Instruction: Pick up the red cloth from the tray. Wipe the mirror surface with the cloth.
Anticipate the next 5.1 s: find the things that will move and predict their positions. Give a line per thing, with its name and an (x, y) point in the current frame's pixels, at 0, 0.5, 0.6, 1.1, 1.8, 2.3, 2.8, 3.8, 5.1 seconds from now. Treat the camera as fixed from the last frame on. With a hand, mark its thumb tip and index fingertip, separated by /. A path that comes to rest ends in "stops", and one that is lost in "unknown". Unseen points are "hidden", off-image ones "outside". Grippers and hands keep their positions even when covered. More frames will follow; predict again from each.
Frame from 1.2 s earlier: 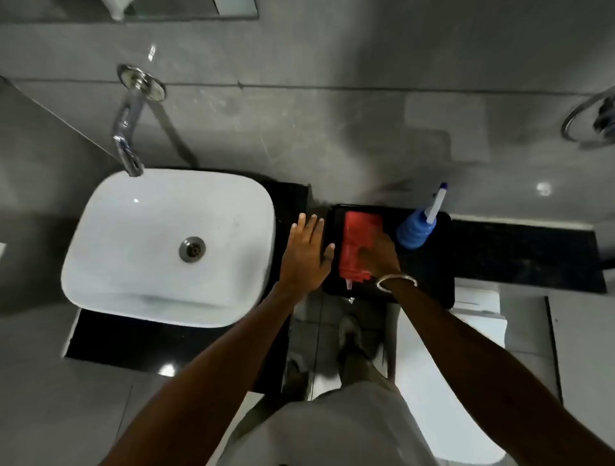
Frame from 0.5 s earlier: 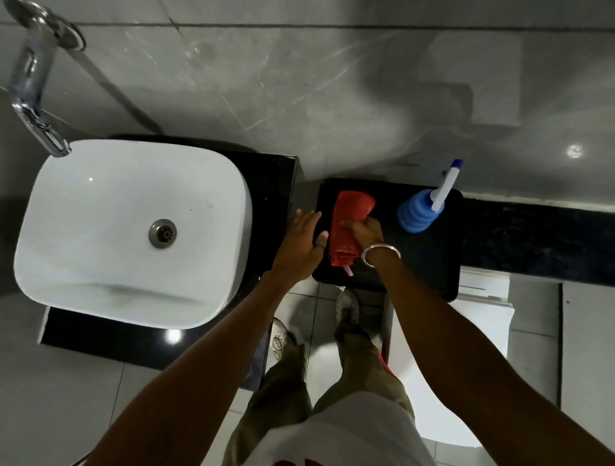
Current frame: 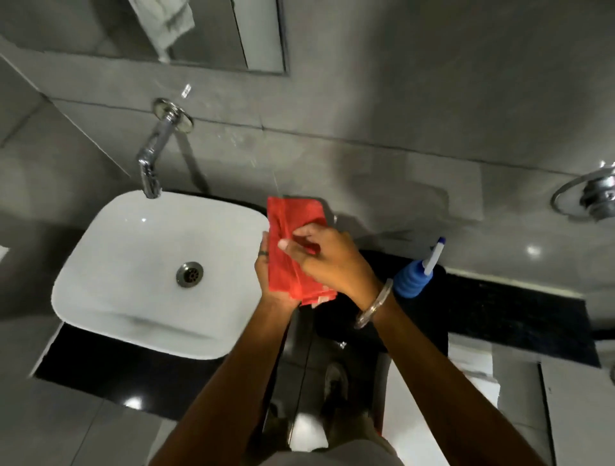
red folded cloth: (299, 250) outside outside hidden hidden hidden hidden outside hidden
right hand: (278, 243)/(286, 238) outside unknown

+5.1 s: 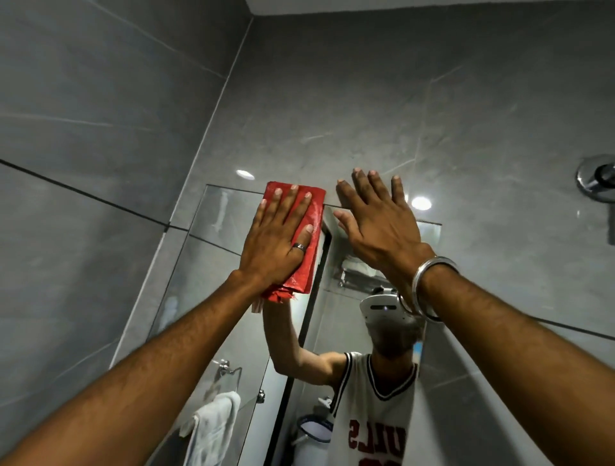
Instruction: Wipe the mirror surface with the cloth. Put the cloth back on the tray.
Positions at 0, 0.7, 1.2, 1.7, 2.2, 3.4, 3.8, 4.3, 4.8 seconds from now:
red folded cloth: (289, 238) (212, 222) (169, 324) (112, 459) hidden (265, 309) (279, 252) (259, 329) outside
left hand: (311, 231)/(301, 194) (226, 207)/(219, 177) unknown
right hand: (338, 209)/(344, 176) (260, 204)/(281, 168) unknown

